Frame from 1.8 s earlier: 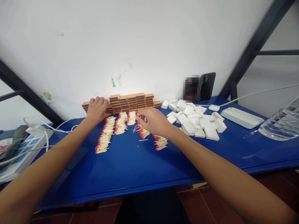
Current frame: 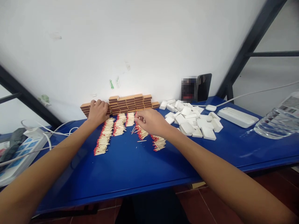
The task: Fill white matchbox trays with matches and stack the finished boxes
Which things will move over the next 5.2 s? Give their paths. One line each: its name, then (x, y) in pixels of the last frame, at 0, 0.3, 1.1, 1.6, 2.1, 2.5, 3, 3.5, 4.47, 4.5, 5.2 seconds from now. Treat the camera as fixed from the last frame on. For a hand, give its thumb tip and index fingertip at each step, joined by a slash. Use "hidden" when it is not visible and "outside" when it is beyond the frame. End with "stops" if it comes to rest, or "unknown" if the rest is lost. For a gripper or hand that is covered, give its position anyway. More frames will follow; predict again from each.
orange matchbox sleeve: hidden hidden (100, 99) (124, 90) (122, 90) (120, 92) (126, 145) stops
orange matchbox sleeve: hidden hidden (101, 102) (125, 92) (122, 94) (120, 96) (135, 119) (136, 119) (128, 97) stops
orange matchbox sleeve: hidden hidden (101, 104) (125, 93) (122, 95) (121, 98) (136, 113) stops
left hand: (108, 114)/(108, 107) (107, 114)/(107, 108) (104, 105)/(99, 93) (124, 97)/(125, 87) (121, 98)/(122, 87) (118, 100)/(113, 87) (126, 98)/(124, 90) (125, 125)/(119, 126) (111, 105)/(104, 106) (112, 104)/(105, 106) (116, 106)/(110, 109)
right hand: (137, 118)/(138, 124) (137, 118)/(138, 124) (137, 119)/(140, 125) (136, 118)/(138, 124) (136, 118)/(138, 124) (136, 119)/(138, 125) (139, 116)/(141, 121) (138, 120)/(141, 118) (127, 101)/(128, 96) stops

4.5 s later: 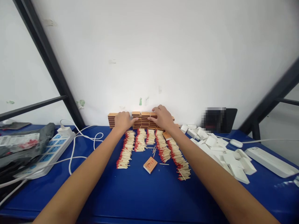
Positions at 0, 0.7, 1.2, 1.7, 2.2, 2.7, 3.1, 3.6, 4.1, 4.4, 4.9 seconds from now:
orange matchbox sleeve: (150, 164) (150, 164) (150, 164) (150, 164) (150, 164) (150, 164) (150, 164) (150, 164) (150, 164) (150, 166) (155, 138)
orange matchbox sleeve: (167, 135) (167, 135) (167, 135) (167, 135) (167, 136) (166, 134) (167, 114) (165, 115) stops
left hand: (137, 117)/(129, 117) (139, 119)/(132, 120) (142, 125)/(134, 123) (142, 116)/(132, 119) (142, 115)/(133, 117) (141, 115)/(135, 119) (145, 125)/(138, 127) (143, 120)/(138, 123) (151, 144)/(140, 139) (152, 172)/(149, 158) (152, 145)/(146, 142)
right hand: (150, 117)/(152, 112) (152, 116)/(154, 112) (151, 115)/(153, 112) (162, 124)/(169, 123) (166, 140)/(168, 134) (163, 138)/(169, 134) (164, 113)/(166, 114) (164, 113)/(167, 113) (166, 107)/(168, 111) (169, 102)/(172, 106) (166, 103)/(169, 107)

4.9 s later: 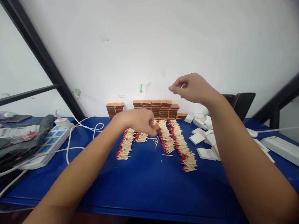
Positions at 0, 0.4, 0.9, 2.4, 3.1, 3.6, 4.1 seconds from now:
orange matchbox sleeve: (156, 128) (138, 99) stops
left hand: (153, 135)/(147, 133) (138, 103)/(137, 101) (136, 101)/(134, 101) (143, 129)/(141, 130) (145, 130)/(141, 133) (145, 135)/(147, 133) (149, 136)/(148, 138)
right hand: (169, 88)/(173, 93) (166, 94)/(170, 98) (171, 92)/(176, 95) (193, 116)/(196, 114) (206, 111)/(208, 113) (202, 112)/(203, 116) (198, 117)/(197, 116)

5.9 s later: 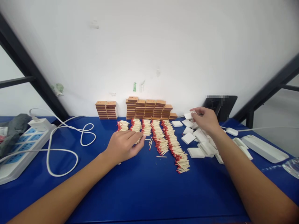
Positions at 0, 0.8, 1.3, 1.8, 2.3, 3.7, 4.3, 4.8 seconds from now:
white matchbox tray: (189, 116) (151, 132) (139, 142) (138, 141) (138, 141) (136, 139) (136, 139) (137, 141)
red-tipped match: hidden (151, 145) (150, 146) (146, 154) (147, 156) (146, 158) stops
left hand: (143, 137)/(142, 139) (148, 138)/(148, 128) (136, 146)/(138, 134) (135, 146)/(139, 133) (135, 146)/(138, 131) (133, 144)/(135, 130) (133, 144)/(135, 130) (134, 146)/(138, 132)
right hand: (191, 114)/(189, 112) (157, 128)/(157, 128) (152, 145)/(150, 146) (150, 148)/(150, 150) (152, 150)/(152, 152) (153, 143)/(151, 144) (153, 149)/(152, 152) (154, 146)/(155, 150)

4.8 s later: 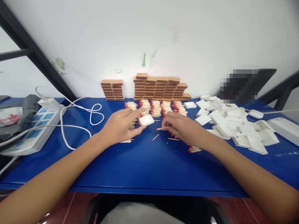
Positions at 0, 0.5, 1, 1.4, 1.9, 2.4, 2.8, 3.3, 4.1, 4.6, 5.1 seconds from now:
white matchbox tray: (146, 120) (152, 124) (147, 120) (147, 121) (154, 131) (154, 130) (155, 133) stops
red-tipped match: (155, 138) (155, 138) (155, 140) (155, 140) (154, 130) hidden hidden hidden hidden hidden hidden
left hand: (144, 125)/(148, 110) (148, 128)/(154, 116) (143, 125)/(148, 111) (144, 125)/(148, 111) (152, 135)/(158, 119) (151, 135)/(157, 121) stops
right hand: (163, 126)/(165, 130) (160, 123)/(160, 126) (157, 137)/(158, 140) (158, 137)/(160, 140) (161, 127)/(161, 130) (166, 126)/(167, 129) (185, 138)/(184, 140) (184, 133)/(179, 136) (183, 131)/(176, 135) (182, 132)/(177, 134) (180, 134)/(179, 136)

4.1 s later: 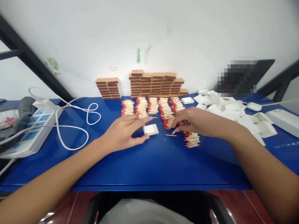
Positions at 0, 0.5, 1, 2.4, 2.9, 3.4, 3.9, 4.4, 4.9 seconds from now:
white matchbox tray: (151, 129) (151, 130) (151, 130) (152, 132) (154, 135) (154, 136) (153, 135) (152, 132) (153, 132)
small bunch of red-tipped matches: (175, 129) (173, 128) (171, 130) (163, 130) (154, 135) (154, 136) (153, 137) hidden hidden
left hand: (148, 134)/(152, 120) (148, 134)/(152, 120) (148, 135)/(153, 120) (149, 137)/(155, 121) (151, 139)/(159, 124) (150, 140)/(160, 124) (151, 139)/(158, 124) (148, 136)/(155, 120) (148, 137)/(155, 121)
right hand: (180, 127)/(173, 131) (179, 128)/(174, 131) (177, 130)/(177, 133) (167, 132)/(170, 132) (161, 135)/(161, 136) (161, 137)/(160, 139) (159, 136)/(158, 139) (174, 129)/(175, 131) (175, 131)/(176, 132)

